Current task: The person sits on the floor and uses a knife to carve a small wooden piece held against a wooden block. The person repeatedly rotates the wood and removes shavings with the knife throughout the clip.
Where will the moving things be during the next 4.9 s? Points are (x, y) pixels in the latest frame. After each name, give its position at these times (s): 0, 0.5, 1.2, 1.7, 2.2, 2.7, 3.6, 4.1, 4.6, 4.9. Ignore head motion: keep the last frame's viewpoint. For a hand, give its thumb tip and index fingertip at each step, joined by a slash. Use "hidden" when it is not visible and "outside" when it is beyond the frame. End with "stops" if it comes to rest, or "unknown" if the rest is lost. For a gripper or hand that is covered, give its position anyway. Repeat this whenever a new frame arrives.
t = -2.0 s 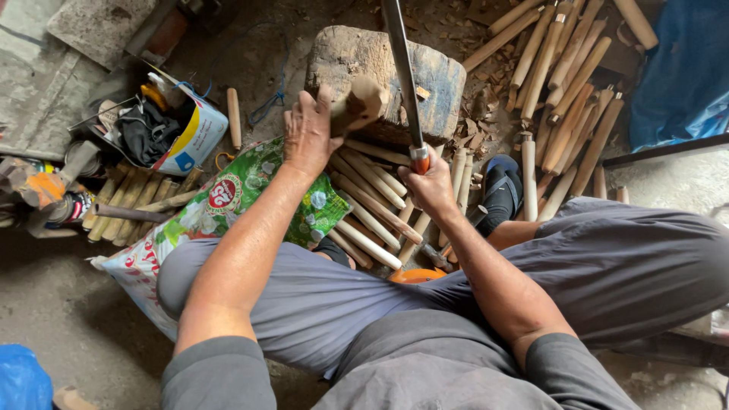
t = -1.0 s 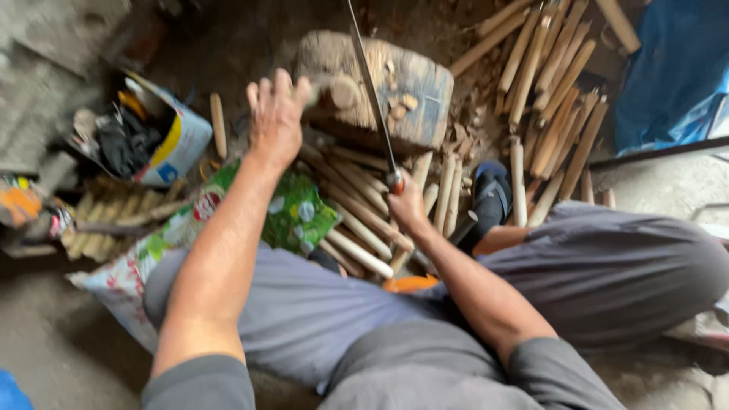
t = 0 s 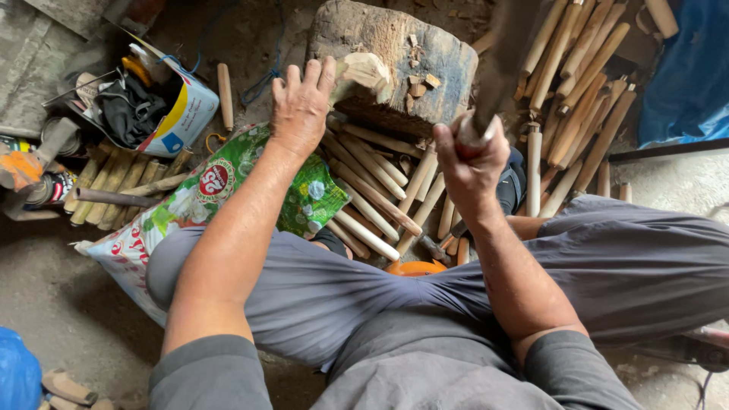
large knife with orange handle: (501, 63) (386, 57) (396, 90) (512, 74) (525, 49) (369, 55) (371, 53) (401, 73) (386, 78) (544, 71)
partly carved wooden piece: (351, 76) (346, 89) (357, 84) (354, 87) (353, 72) (341, 83) (357, 98) (357, 95) (355, 96) (359, 79)
left hand: (313, 96)/(326, 55) (323, 120)/(323, 71) (334, 119)/(329, 72) (331, 115)/(326, 71) (333, 109)/(325, 58) (302, 86)/(327, 44) (321, 91)/(333, 74) (320, 100)/(333, 83) stops
right hand: (440, 134)/(449, 139) (403, 177)/(405, 169) (417, 157)/(415, 155) (438, 131)/(442, 137) (449, 120)/(461, 122) (419, 112)/(429, 96) (422, 133)/(431, 90) (423, 153)/(429, 145) (414, 162)/(416, 157) (455, 136)/(465, 143)

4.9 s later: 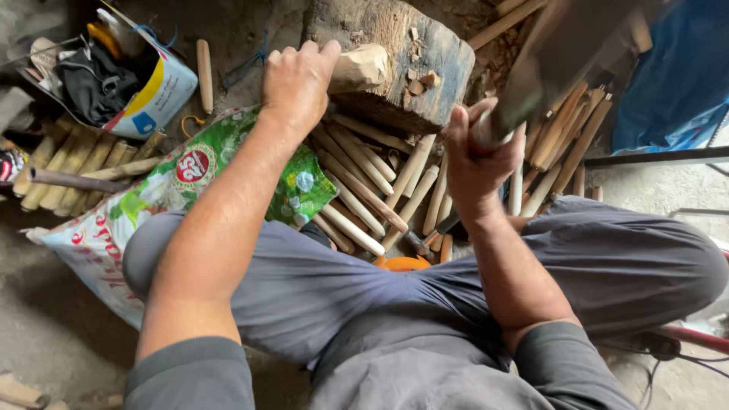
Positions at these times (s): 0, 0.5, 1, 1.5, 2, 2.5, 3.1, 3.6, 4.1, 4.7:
large knife with orange handle: (547, 63) (438, 58) (419, 54) (341, 24) stops
partly carved wooden piece: (351, 68) (352, 84) (340, 68) (355, 95) (375, 68) (365, 46) (355, 49) (354, 49) (362, 66) (362, 77)
left hand: (313, 83)/(328, 67) (315, 83)/(332, 64) (311, 82)/(329, 69) (356, 103)/(346, 64) (356, 36)/outside (346, 84)/(363, 55) (328, 77)/(349, 51) (323, 76)/(343, 49) (317, 71)/(353, 59) (317, 82)/(359, 77)
right hand: (446, 130)/(455, 137) (432, 139)/(441, 138) (418, 137)/(429, 126) (411, 110)/(426, 78) (415, 152)/(424, 82) (391, 137)/(418, 66) (395, 136)/(403, 78) (386, 140)/(392, 88) (382, 150)/(384, 109) (409, 111)/(413, 84)

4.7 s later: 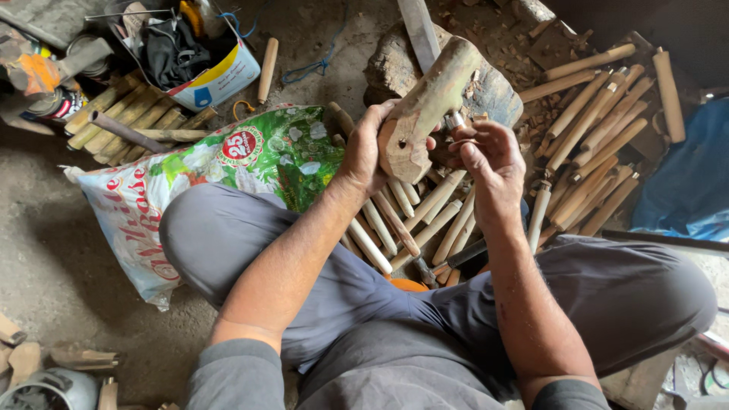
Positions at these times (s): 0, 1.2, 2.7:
partly carved wooden piece: (428, 108) (449, 113) (421, 102)
left hand: (386, 102)/(424, 108) (402, 125)/(407, 96) (421, 117)/(395, 34)
right hand: (464, 150)/(473, 127) (496, 125)/(513, 88) (454, 153)/(445, 132)

